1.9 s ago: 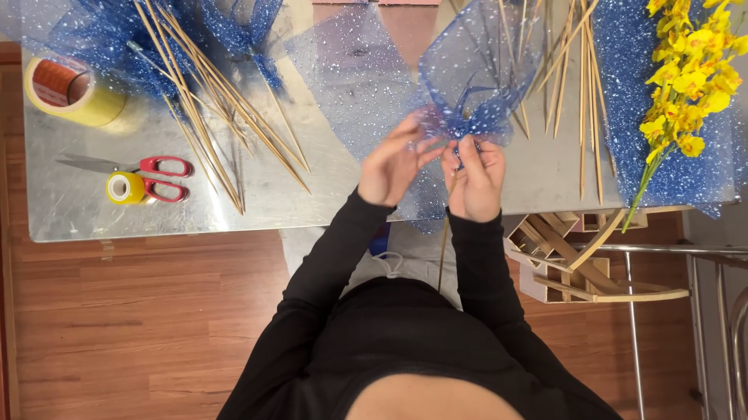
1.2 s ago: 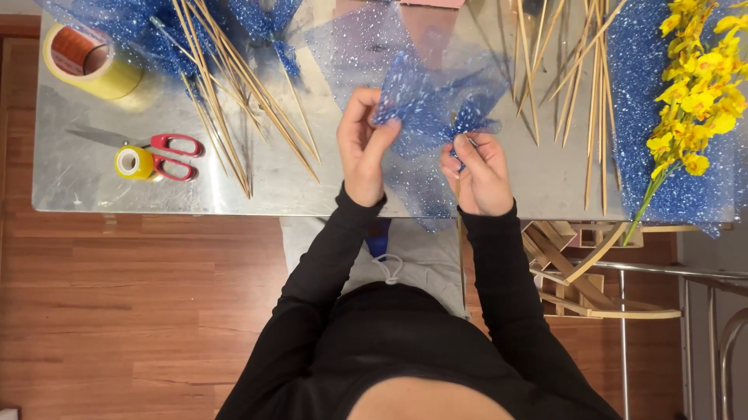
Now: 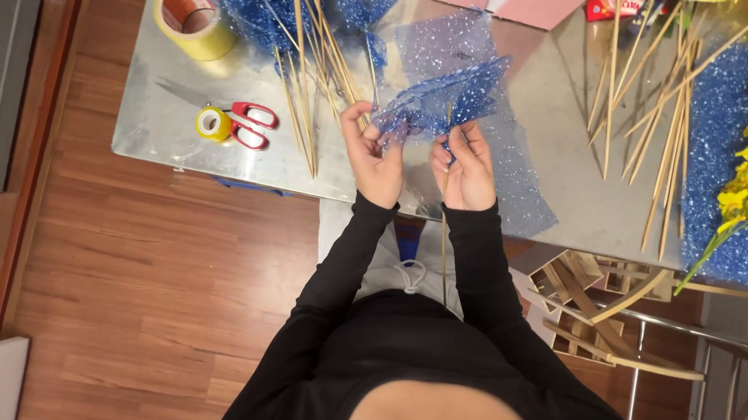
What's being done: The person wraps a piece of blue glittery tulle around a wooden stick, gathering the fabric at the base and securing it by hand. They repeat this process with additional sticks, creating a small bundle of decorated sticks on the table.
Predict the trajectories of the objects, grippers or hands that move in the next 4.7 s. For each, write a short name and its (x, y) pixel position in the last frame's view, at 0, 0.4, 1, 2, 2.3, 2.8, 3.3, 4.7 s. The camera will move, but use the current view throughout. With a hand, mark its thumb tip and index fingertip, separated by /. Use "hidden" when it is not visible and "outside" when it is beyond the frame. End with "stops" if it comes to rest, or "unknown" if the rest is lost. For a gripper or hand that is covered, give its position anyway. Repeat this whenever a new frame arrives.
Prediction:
wooden stick with blue glitter tulle: (449, 103) (457, 88) (441, 73) (465, 100) (472, 101) (476, 109) (483, 114) (272, 129)
left hand: (400, 126)/(373, 107) (390, 136)/(355, 123) (460, 122)/(420, 107) (452, 174)/(397, 125) (446, 140)/(443, 132) (451, 132)/(455, 139) (452, 150)/(457, 136) (267, 187)/(273, 185)
right hand: (454, 130)/(456, 127) (460, 122)/(460, 122) (450, 127)/(446, 132) (459, 132)/(456, 150) (459, 133)/(452, 151) (467, 154)/(470, 162) (465, 147)/(463, 152) (294, 160)/(295, 166)

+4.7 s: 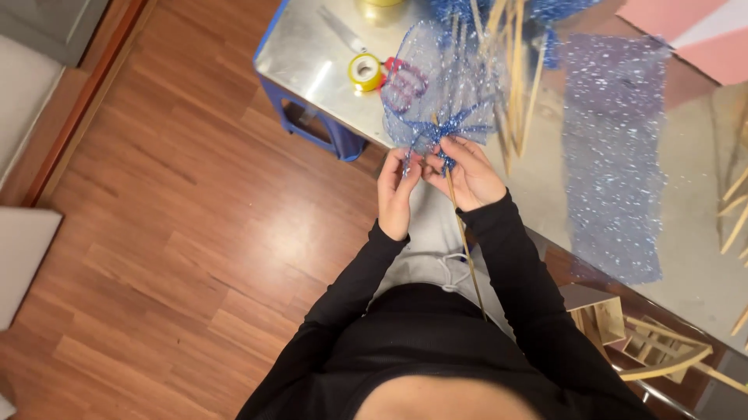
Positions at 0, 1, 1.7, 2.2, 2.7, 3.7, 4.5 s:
wooden stick with blue glitter tulle: (439, 105) (319, 54) (345, 36) (412, 50) (447, 63) (477, 73) (483, 84)
left hand: (418, 161)/(419, 160) (312, 109)/(316, 117) (351, 91)/(337, 93) (408, 88)/(385, 89) (441, 93)/(416, 90) (457, 111)/(441, 114) (457, 134)/(448, 128)
right hand: (441, 141)/(439, 147) (331, 83)/(337, 87) (366, 77)/(377, 78) (421, 102)/(432, 100) (452, 107)/(446, 107) (474, 113)/(477, 119) (473, 136)/(477, 135)

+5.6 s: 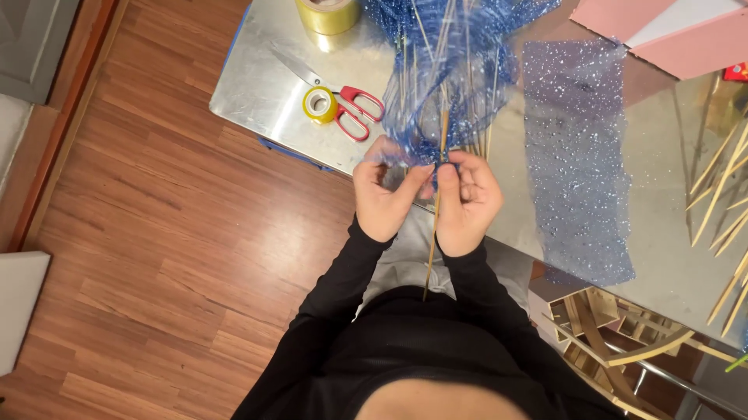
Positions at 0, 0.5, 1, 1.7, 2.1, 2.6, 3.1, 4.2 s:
wooden stick with blue glitter tulle: (442, 114) (437, 123) (432, 130) (445, 113) (445, 119) (427, 134) (441, 119) (458, 120)
left hand: (436, 164)/(423, 172) (436, 177)/(427, 177) (434, 176)/(415, 177) (433, 157)/(419, 165) (429, 161)/(416, 160) (451, 186)/(435, 175) (445, 172)/(425, 181) (457, 178)/(451, 176)
right hand: (447, 168)/(447, 159) (449, 179)/(444, 170) (441, 183)/(442, 168) (444, 149)/(445, 156) (465, 152)/(451, 179) (463, 178)/(461, 155) (457, 178)/(445, 182) (456, 175)/(452, 193)

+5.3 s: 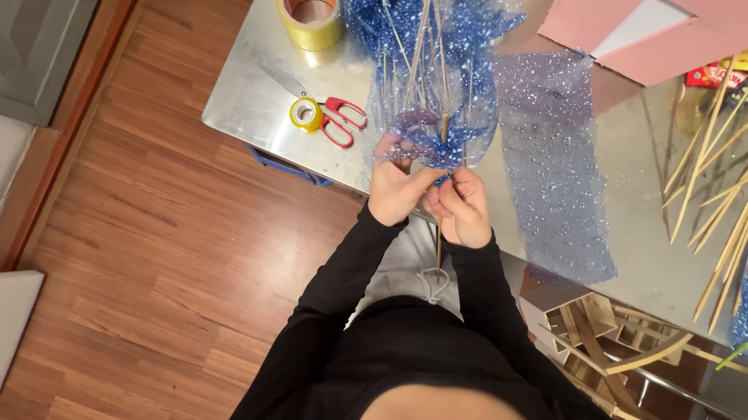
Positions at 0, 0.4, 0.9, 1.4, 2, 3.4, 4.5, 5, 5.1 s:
wooden stick with blue glitter tulle: (439, 123) (450, 111) (431, 122) (437, 123) (452, 127) (517, 152) (517, 118) (516, 69) (513, 63)
left hand: (449, 164)/(433, 148) (434, 154)/(415, 113) (434, 161)/(426, 130) (429, 155)/(413, 140) (437, 169)/(434, 140) (461, 130)/(468, 124) (467, 154)/(454, 118) (479, 142)/(463, 122) (482, 150)/(467, 141)
right hand: (443, 179)/(434, 182) (440, 167)/(434, 175) (452, 146)/(456, 138) (437, 172)/(468, 133) (451, 175)/(451, 176) (517, 181)/(505, 192) (510, 160)/(503, 160) (510, 113)/(505, 114) (506, 100)/(498, 105)

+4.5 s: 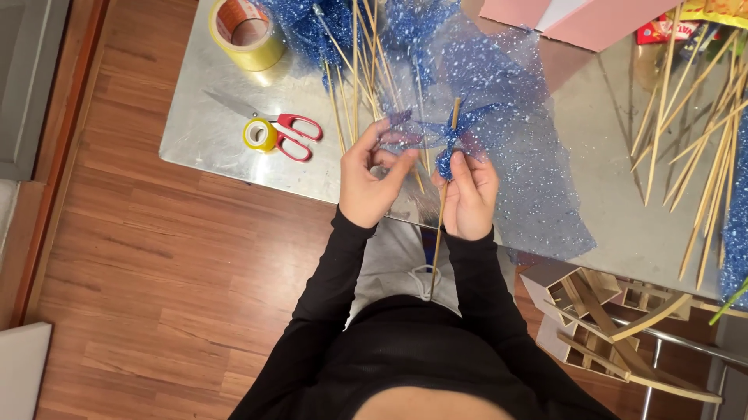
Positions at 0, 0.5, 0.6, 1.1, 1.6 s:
wooden stick with blue glitter tulle: (456, 111) (446, 63) (440, 58) (410, 15) outside
left hand: (414, 153)/(396, 120) (421, 141)/(404, 122) (426, 148)/(411, 141) (409, 119)/(395, 103) (356, 30)/(354, 15)
right hand: (458, 153)/(451, 154) (447, 107)/(444, 108) (441, 95)/(436, 100) (420, 62)/(418, 69) (374, 43)/(375, 21)

